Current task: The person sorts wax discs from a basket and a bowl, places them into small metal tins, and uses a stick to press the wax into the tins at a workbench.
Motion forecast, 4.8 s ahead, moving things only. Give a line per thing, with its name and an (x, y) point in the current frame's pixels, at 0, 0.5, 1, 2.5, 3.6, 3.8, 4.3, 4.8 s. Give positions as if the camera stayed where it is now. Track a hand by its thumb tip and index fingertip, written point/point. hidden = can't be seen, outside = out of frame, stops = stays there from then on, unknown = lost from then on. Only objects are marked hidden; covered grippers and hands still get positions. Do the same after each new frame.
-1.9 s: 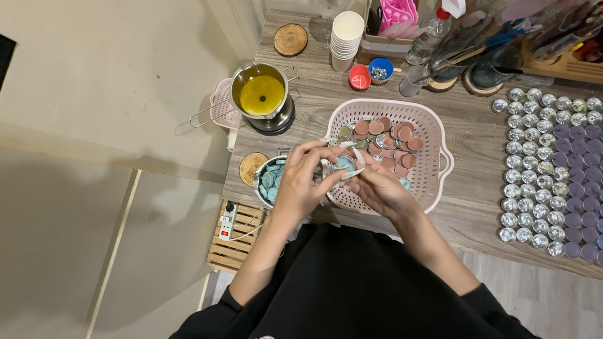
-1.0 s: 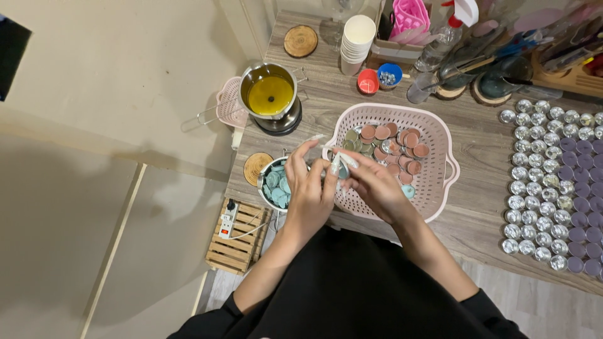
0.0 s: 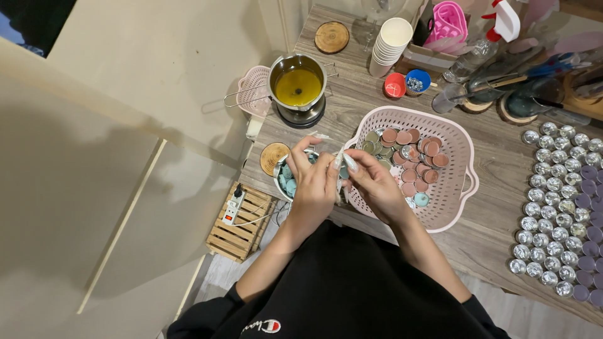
small silver tealight tin: (343, 170) (340, 176) (355, 166) (443, 169) (416, 164) (410, 162) (481, 162) (515, 231)
teal wax disc: (344, 172) (340, 178) (326, 173) hidden hidden hidden hidden hidden
left hand: (336, 164)/(336, 166) (331, 173)/(331, 172) (315, 169)/(318, 170) (290, 157)/(283, 150) (276, 172)/(272, 161) (271, 171)/(268, 160) (280, 162)/(264, 143) (326, 131)/(318, 107)
right hand: (353, 167)/(342, 156) (349, 172)/(340, 160) (356, 169)/(348, 157) (451, 170)/(442, 158) (427, 164)/(414, 153) (421, 164)/(411, 164) (493, 164)/(483, 161) (525, 229)/(520, 230)

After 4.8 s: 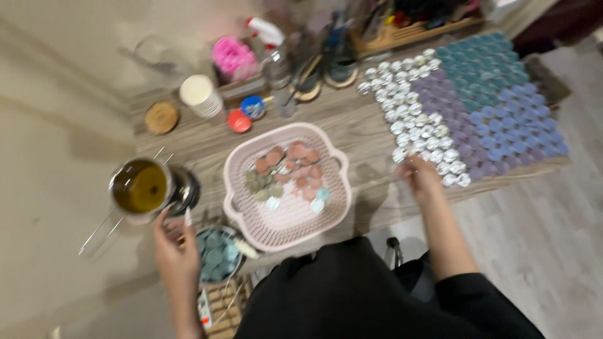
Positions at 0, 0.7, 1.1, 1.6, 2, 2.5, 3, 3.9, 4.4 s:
small silver tealight tin: (407, 162) (367, 107) (370, 103) stops
teal tealight candle in a tin: (323, 194) (323, 194) (323, 194) (323, 194) (323, 194) (323, 194) (319, 201) (312, 214) hidden
left hand: (189, 226)/(167, 212) (224, 195)/(208, 180) (230, 188)/(217, 174) (239, 183)/(227, 170) (243, 188)/(234, 176) (245, 196)/(250, 201) (233, 226)/(228, 219) (218, 263)/(215, 252) (220, 266)/(217, 255)
right hand: (411, 157)/(409, 159) (368, 109)/(363, 112) (366, 107)/(363, 110) (369, 106)/(366, 109) (374, 106)/(368, 109) (363, 110)/(370, 104) (320, 197)/(319, 188) (318, 223)/(314, 198) (315, 223)/(315, 205)

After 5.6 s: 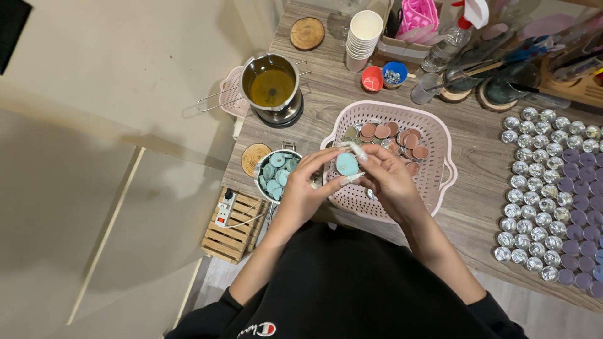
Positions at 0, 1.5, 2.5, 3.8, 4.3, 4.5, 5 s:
teal tealight candle in a tin: (347, 165) (325, 175) (324, 171) (310, 166) (313, 169) (312, 169) (313, 175)
left hand: (345, 182)/(340, 151) (313, 176)/(332, 172) (307, 176)/(332, 172) (308, 185)/(311, 148) (306, 189)/(313, 156) (307, 188)/(313, 156) (315, 187)/(315, 158)
right hand: (364, 155)/(352, 151) (330, 162)/(323, 158) (337, 158)/(318, 159) (335, 163)/(352, 154) (315, 181)/(322, 180) (317, 177)/(321, 175) (321, 175)/(321, 166)

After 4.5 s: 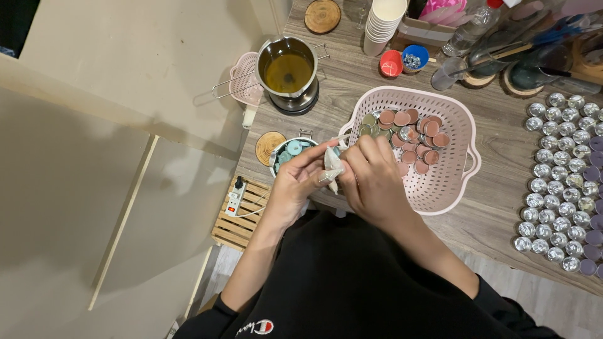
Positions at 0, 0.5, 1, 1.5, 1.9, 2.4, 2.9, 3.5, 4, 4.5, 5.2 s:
teal tealight candle in a tin: (334, 155) (335, 162) (324, 160) (311, 159) (321, 160) (325, 166) (324, 171) (318, 174) (325, 177) stops
left hand: (330, 175)/(335, 142) (338, 174)/(338, 144) (325, 163)/(338, 164) (303, 166)/(313, 140) (326, 175)/(316, 138) (332, 182)/(321, 146) (325, 188)/(317, 148) (320, 190)/(311, 150) (346, 194)/(322, 155) (348, 198)/(324, 156) (343, 200)/(321, 158)
right hand: (340, 164)/(344, 162) (345, 162)/(345, 153) (342, 165)/(346, 163) (359, 150)/(341, 165) (334, 158)/(323, 165) (336, 160)/(332, 167) (342, 161)/(328, 163) (363, 187)/(330, 172) (359, 184)/(333, 169) (358, 182)/(333, 169) (365, 184)/(332, 173)

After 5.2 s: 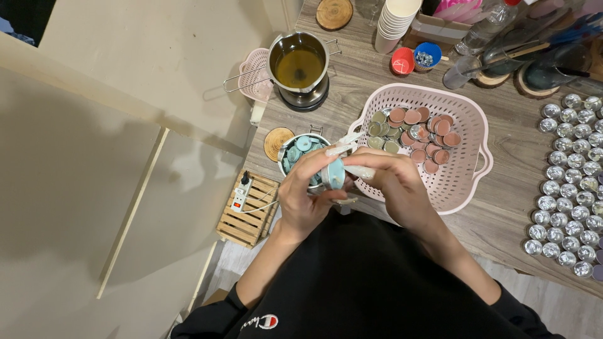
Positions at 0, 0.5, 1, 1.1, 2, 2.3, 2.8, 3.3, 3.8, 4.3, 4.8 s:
teal tealight candle in a tin: (334, 173) (335, 173) (327, 171) (326, 170) hidden hidden hidden (339, 176) (264, 153) (263, 166) (264, 163)
small knife with cream handle: (338, 179) (338, 179) (338, 179) (338, 179) (338, 179) (338, 179) (338, 179) (338, 179) (338, 179) (334, 164) (335, 170)
left hand: (353, 195)/(331, 153) (354, 193)/(332, 152) (344, 186)/(319, 152) (344, 185)/(317, 150) (330, 168)/(332, 152) (322, 162)/(335, 168) (334, 174)/(328, 148) (332, 161)/(339, 170) (241, 146)/(277, 151) (246, 162)/(268, 149) (249, 159)/(270, 148)
right hand: (374, 180)/(342, 168) (372, 177)/(341, 167) (369, 173)/(336, 169) (365, 167)/(343, 161) (338, 171)/(337, 162) (335, 171)/(340, 169) (344, 175)/(348, 172) (349, 174)/(352, 171) (356, 154)/(362, 153) (335, 177)/(341, 168) (348, 180)/(353, 163)

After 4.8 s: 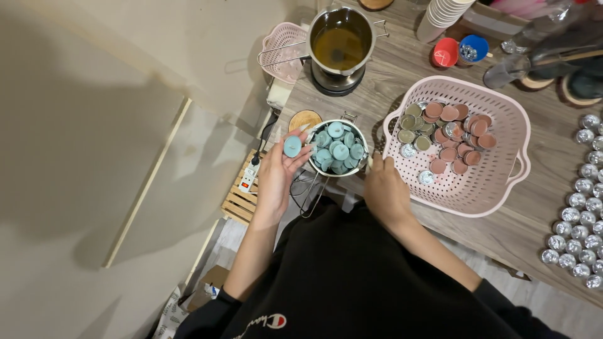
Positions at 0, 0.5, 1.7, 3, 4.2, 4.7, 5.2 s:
teal tealight candle in a tin: (292, 146) (312, 146) (326, 147) (322, 152) (323, 151) (333, 149) (332, 148)
small knife with cream handle: (369, 163) (365, 167) (341, 172) (345, 167) (349, 171) (346, 170) (348, 166)
left hand: (277, 140)/(299, 131) (298, 140)/(315, 134) (315, 142)/(332, 136) (317, 135)/(323, 146) (316, 134)/(332, 151) (326, 133)/(341, 151) (326, 129)/(339, 150)
right hand: (372, 174)/(379, 157) (366, 179)/(368, 183) (342, 177)/(348, 184) (352, 176)/(350, 174) (355, 178)/(353, 178) (349, 177)/(351, 182) (353, 172)/(354, 173)

